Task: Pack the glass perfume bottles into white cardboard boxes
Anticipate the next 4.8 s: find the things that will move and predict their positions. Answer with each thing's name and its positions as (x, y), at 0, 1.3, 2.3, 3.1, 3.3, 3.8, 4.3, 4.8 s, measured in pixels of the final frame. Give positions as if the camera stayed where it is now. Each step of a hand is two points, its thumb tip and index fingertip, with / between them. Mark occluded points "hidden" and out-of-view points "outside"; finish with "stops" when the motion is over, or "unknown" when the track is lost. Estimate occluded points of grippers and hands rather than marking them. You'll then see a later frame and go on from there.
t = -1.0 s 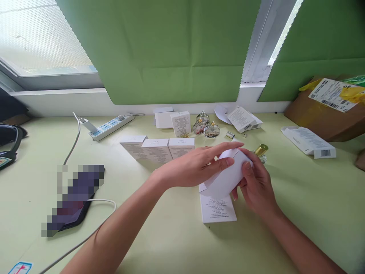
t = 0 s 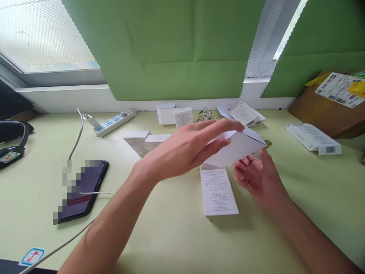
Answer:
plain white cardboard liner insert: (237, 148) (238, 148) (236, 150) (252, 141) (282, 142) (273, 141) (257, 145) (259, 146)
white perfume box with printed text: (218, 191) (218, 191) (218, 191) (225, 189) (226, 178) (222, 175) (224, 178) (224, 167)
left hand: (228, 144)/(243, 133) (222, 156)/(218, 154) (217, 153)/(214, 161) (220, 176)/(220, 170) (222, 169)/(236, 162) (222, 162)/(223, 151) (225, 163)/(223, 158) (220, 156)/(223, 153)
right hand: (257, 145)/(246, 163) (239, 158)/(239, 141) (233, 163)/(230, 150) (245, 159)/(246, 144) (256, 161)/(259, 147) (253, 162)/(253, 147) (247, 166)/(248, 157) (247, 162)/(251, 164)

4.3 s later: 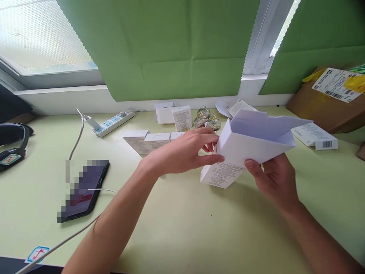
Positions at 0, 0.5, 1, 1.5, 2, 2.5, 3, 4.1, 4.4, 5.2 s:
plain white cardboard liner insert: (254, 141) (255, 142) (250, 144) (246, 145) (244, 145) (244, 145) (239, 142) (233, 139) (231, 140) (228, 139)
white perfume box with printed text: (221, 174) (222, 163) stops
left hand: (222, 159)/(221, 154) (218, 153)/(221, 150) (226, 155)/(228, 145) (225, 154)/(227, 147) (224, 153)/(226, 147) (228, 154)/(225, 146) (225, 151)/(220, 146) (217, 145)/(215, 144) (217, 148)/(218, 140) (217, 145)/(218, 133)
right hand: (244, 162)/(245, 152) (244, 158)/(248, 160) (242, 157)/(244, 155) (241, 158)/(245, 158) (239, 159)/(245, 154) (241, 158)/(245, 147) (250, 152)/(246, 142) (244, 153)/(239, 143) (249, 153)/(244, 136) (240, 164)/(254, 139)

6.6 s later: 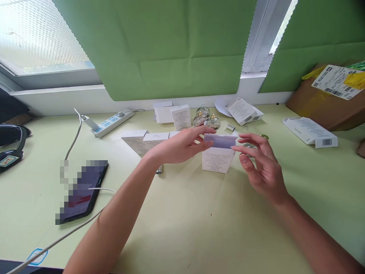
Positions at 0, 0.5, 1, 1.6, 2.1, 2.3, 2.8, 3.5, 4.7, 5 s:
glass perfume bottle with gold cap: (250, 149) (250, 149) (250, 149) (250, 149) (250, 149) (250, 149) (250, 149) (250, 149) (252, 148) (257, 140)
left hand: (214, 142)/(217, 134) (214, 146)/(218, 137) (214, 147)/(218, 141) (216, 148)/(220, 141) (217, 151)/(218, 150) (217, 151)/(219, 150) (218, 151)/(220, 150) (216, 151)/(220, 149) (205, 140)/(214, 145) (204, 140)/(220, 140)
right hand: (240, 157)/(231, 150) (237, 160)/(228, 155) (235, 161)/(227, 158) (234, 160)/(229, 157) (234, 159)/(229, 159) (234, 159)/(229, 159) (234, 159)/(229, 160) (234, 159)/(227, 158) (257, 151)/(259, 136) (261, 145)/(272, 125)

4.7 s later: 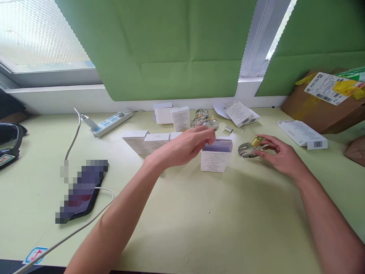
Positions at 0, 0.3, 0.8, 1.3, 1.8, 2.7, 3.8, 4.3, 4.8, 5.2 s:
white perfume box with printed text: (215, 160) (214, 160) (211, 155) (212, 156) (214, 161) (210, 155) (208, 155) stops
glass perfume bottle with gold cap: (249, 149) (254, 142) (221, 126) (215, 136) (217, 135) (210, 139) (207, 139) stops
left hand: (205, 141)/(213, 146) (203, 141)/(218, 141) (201, 141)/(207, 144) (203, 145)/(208, 144) (204, 140)/(208, 142) (198, 139)/(209, 141) (206, 147)/(203, 144) (207, 145)/(204, 143) stops
right hand: (253, 152)/(255, 138) (256, 147)/(267, 128) (229, 129)/(227, 98) (222, 136)/(212, 117) (223, 138)/(215, 107) (216, 139)/(206, 130) (212, 140)/(203, 136) (216, 138)/(207, 132) (217, 136)/(213, 133) (217, 136)/(212, 133)

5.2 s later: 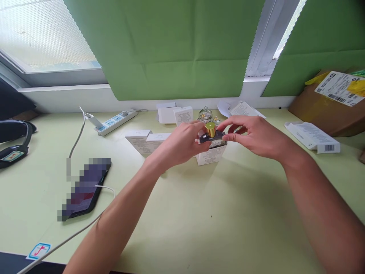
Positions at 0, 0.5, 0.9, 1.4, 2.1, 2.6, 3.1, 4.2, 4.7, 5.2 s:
left hand: (213, 142)/(209, 142) (211, 144)/(210, 142) (212, 142)/(210, 142) (210, 143)/(208, 142) (211, 133)/(206, 139) (210, 135)/(208, 138) (211, 136)/(209, 140) (211, 139)/(209, 142) (209, 142)/(210, 142) (210, 133)/(210, 144)
right hand: (222, 136)/(217, 133) (221, 137)/(214, 135) (221, 136)/(214, 133) (220, 138)/(214, 134) (219, 139)/(214, 130) (216, 136)/(215, 134) (216, 138)/(216, 134) (211, 138)/(216, 135) (212, 141)/(217, 135) (213, 137)/(219, 134)

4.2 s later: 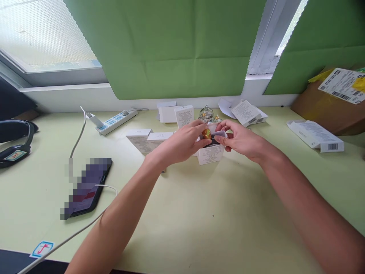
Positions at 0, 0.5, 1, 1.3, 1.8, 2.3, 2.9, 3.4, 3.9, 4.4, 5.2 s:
glass perfume bottle with gold cap: (210, 139) (209, 141) (210, 142) (211, 144) (213, 146) (211, 147) (207, 147) (208, 148) (214, 149) (208, 147) (206, 147)
left hand: (212, 138)/(210, 141) (210, 141)/(211, 141) (210, 132)/(211, 143) (212, 135)/(215, 143) (214, 136)/(218, 140) (213, 140)/(216, 139) (201, 146)/(206, 147) (190, 147)/(199, 151) (193, 143)/(207, 148) (198, 141)/(204, 141) (197, 135)/(192, 141)
right hand: (212, 137)/(216, 133) (213, 140)/(217, 134) (214, 136)/(220, 133) (218, 139)/(217, 133) (220, 141)/(214, 133) (215, 142)/(211, 138) (214, 148)/(209, 144) (214, 148)/(210, 145) (226, 157)/(211, 142) (220, 152)/(207, 137) (216, 148)/(205, 139)

